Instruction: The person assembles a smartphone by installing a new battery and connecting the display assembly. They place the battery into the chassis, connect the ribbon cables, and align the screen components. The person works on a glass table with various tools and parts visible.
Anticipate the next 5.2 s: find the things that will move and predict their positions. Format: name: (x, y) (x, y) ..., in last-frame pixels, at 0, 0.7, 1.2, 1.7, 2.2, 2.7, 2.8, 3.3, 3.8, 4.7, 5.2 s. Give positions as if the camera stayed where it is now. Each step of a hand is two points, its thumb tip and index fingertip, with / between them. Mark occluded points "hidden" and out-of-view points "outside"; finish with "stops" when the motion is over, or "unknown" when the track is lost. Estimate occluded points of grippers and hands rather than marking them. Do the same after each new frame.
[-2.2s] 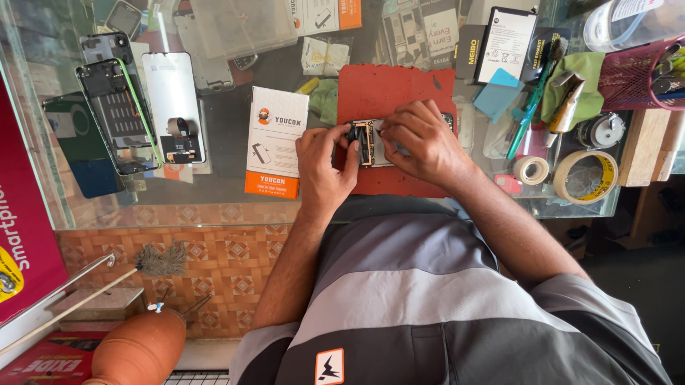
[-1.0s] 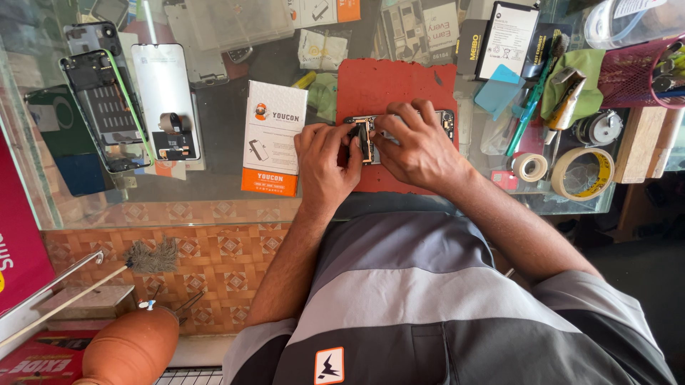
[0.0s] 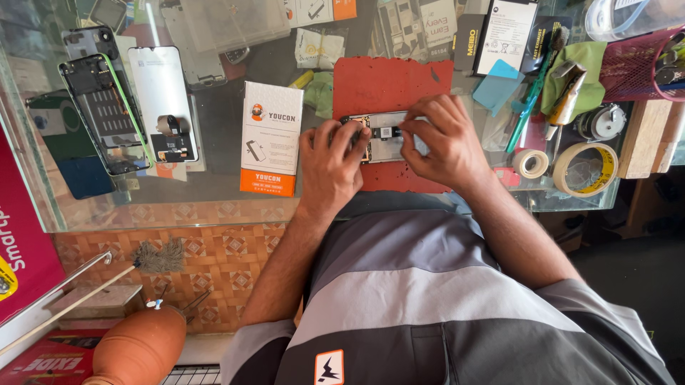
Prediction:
left hand: (355, 153)/(366, 131) (357, 151)/(367, 129) (353, 148)/(365, 129) (353, 150)/(364, 129) (355, 149)/(363, 131) (362, 143)/(362, 131) (363, 142)/(363, 131) (350, 150)/(362, 129) (366, 152)/(367, 127) (379, 165)/(368, 126) (376, 161)/(367, 129)
right hand: (408, 133)/(405, 129) (405, 157)/(403, 125) (396, 162)/(385, 128) (386, 167)/(376, 129) (382, 161)/(376, 133) (384, 166)/(379, 140) (384, 166)/(378, 141) (390, 162)/(379, 132) (391, 165)/(379, 131) (416, 156)/(418, 128) (394, 160)/(391, 125)

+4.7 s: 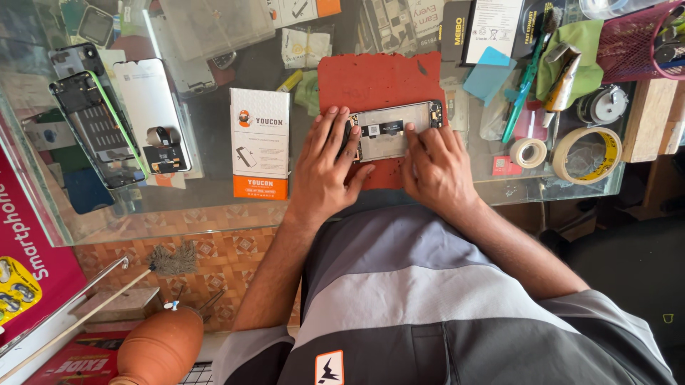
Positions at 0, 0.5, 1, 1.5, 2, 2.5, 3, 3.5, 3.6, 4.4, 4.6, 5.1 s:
phone battery with white label: (495, 27) (495, 27) (495, 27) (495, 27) (498, 25) (502, 24) (600, 29) (442, 124) (436, 129) (410, 134) (407, 134) (398, 134)
translucent blue plastic sheet: (488, 76) (488, 76) (488, 76) (488, 76) (500, 66) (495, 109) (491, 155) (484, 170) (484, 172) (474, 194) stops
left hand: (373, 164)/(359, 126) (370, 160)/(359, 128) (366, 161)/(356, 129) (364, 161)/(356, 127) (374, 162)/(362, 127) (374, 162)/(363, 127) (375, 162)/(363, 125) (371, 161)/(359, 125) (370, 162)/(358, 124) (369, 165)/(361, 134) (369, 164)/(361, 133) (369, 151)/(361, 132)
right hand: (410, 154)/(410, 125) (387, 158)/(382, 123) (379, 169)/(376, 126) (369, 174)/(366, 134) (478, 56)/(522, 28) (479, 48)/(530, 15) (625, 57)/(576, 9) (448, 158)/(451, 96) (446, 157)/(445, 98) (425, 160)/(412, 127) (421, 160)/(407, 127) (417, 161)/(400, 128)

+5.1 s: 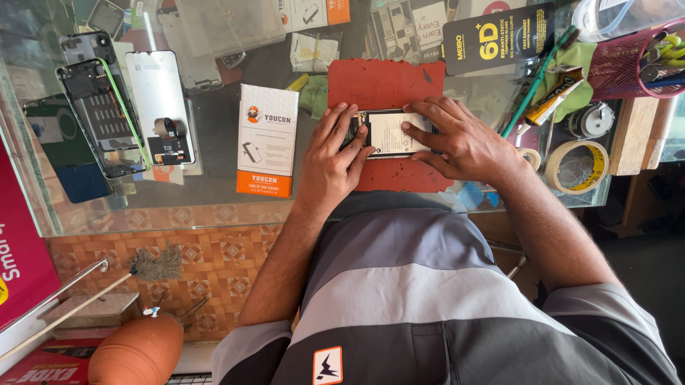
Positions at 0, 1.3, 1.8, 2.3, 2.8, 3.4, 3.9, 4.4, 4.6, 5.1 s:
left hand: (373, 149)/(365, 131) (376, 150)/(365, 128) (376, 148)/(363, 129) (396, 158)/(398, 126) (396, 157)/(396, 127) (363, 149)/(354, 123) stops
right hand: (418, 161)/(404, 128) (414, 162)/(406, 123) (422, 160)/(417, 118) (438, 115)/(448, 110) (433, 113)/(448, 106) (424, 165)/(435, 109) (418, 165)/(437, 106) (416, 162)/(437, 109) (416, 162)/(437, 110) (417, 164)/(442, 113)

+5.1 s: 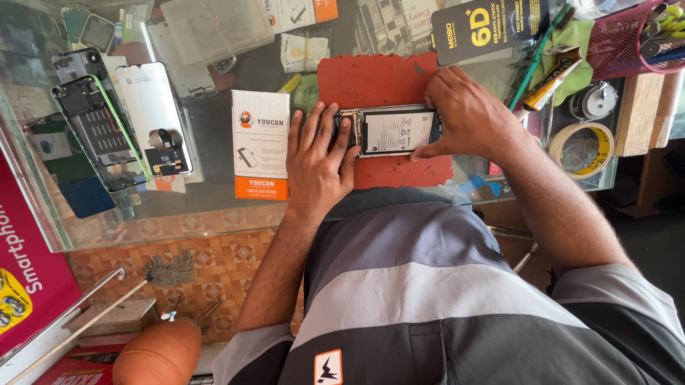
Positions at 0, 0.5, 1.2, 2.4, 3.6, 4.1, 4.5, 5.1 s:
phone battery with white label: (398, 132) (395, 131) (402, 139) (466, 56) (473, 52) (523, 45) (451, 101) (439, 135)
left hand: (356, 147)/(347, 122) (357, 148)/(348, 120) (356, 149)/(349, 121) (355, 148)/(358, 121) (353, 147)/(356, 117) (354, 147)/(351, 116) (416, 147)/(395, 99) (435, 160)/(441, 152)
right hand: (414, 158)/(436, 104) (411, 162)/(418, 102) (411, 157)/(434, 114) (410, 149)/(406, 118) (467, 82)/(498, 43) (579, 55)/(510, 49) (500, 106)/(443, 101) (451, 137)/(440, 141)

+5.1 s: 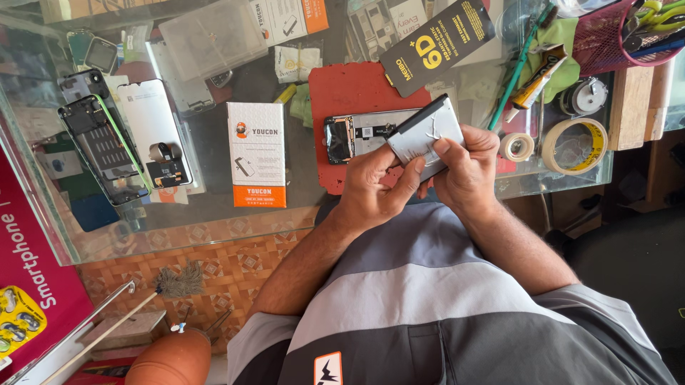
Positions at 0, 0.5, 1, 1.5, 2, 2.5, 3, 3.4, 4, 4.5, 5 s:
phone battery with white label: (426, 139) (428, 143) (486, 89) (486, 31) (415, 129) (402, 136) (397, 136) (384, 138) stops
black and yellow 6D+ card: (437, 47) (437, 47) (437, 47) (454, 38) stops
left hand: (423, 164)/(428, 155) (423, 166)/(426, 160) (354, 124)/(347, 118) (369, 165)/(360, 138) (351, 165)/(345, 140) (348, 165)/(346, 142) (348, 165)/(346, 146) (346, 166)/(347, 142) (343, 169)/(359, 143) (360, 170)/(355, 150) (366, 171)/(358, 150)
right hand: (439, 140)/(429, 145) (444, 139)/(431, 149) (476, 106)/(483, 65) (480, 43)/(490, 28) (416, 158)/(404, 131) (408, 160)/(387, 139) (402, 163)/(389, 136) (390, 166)/(375, 138) (410, 124)/(405, 100) (401, 126)/(403, 106) (355, 123)/(363, 111)

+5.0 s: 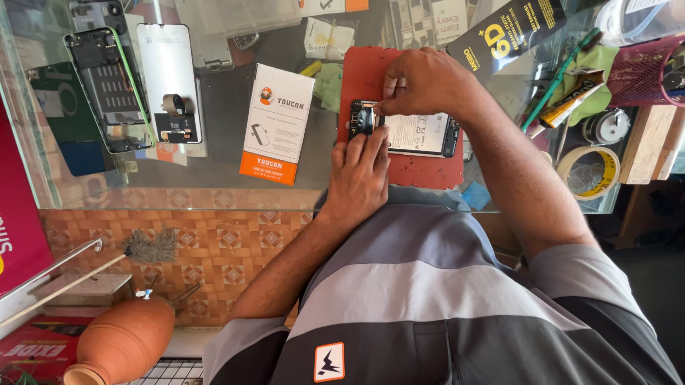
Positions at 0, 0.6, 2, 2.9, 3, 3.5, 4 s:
left hand: (386, 162)/(382, 139) (386, 164)/(380, 140) (389, 162)/(382, 142) (379, 162)/(378, 140) (373, 158)/(371, 141) (371, 135)/(367, 120) (375, 111)/(358, 99)
right hand: (383, 112)/(393, 101) (388, 110)/(395, 98) (384, 113)/(395, 99) (386, 108)/(393, 98) (386, 112)/(394, 100) (391, 99)/(394, 95) (405, 75)/(392, 80)

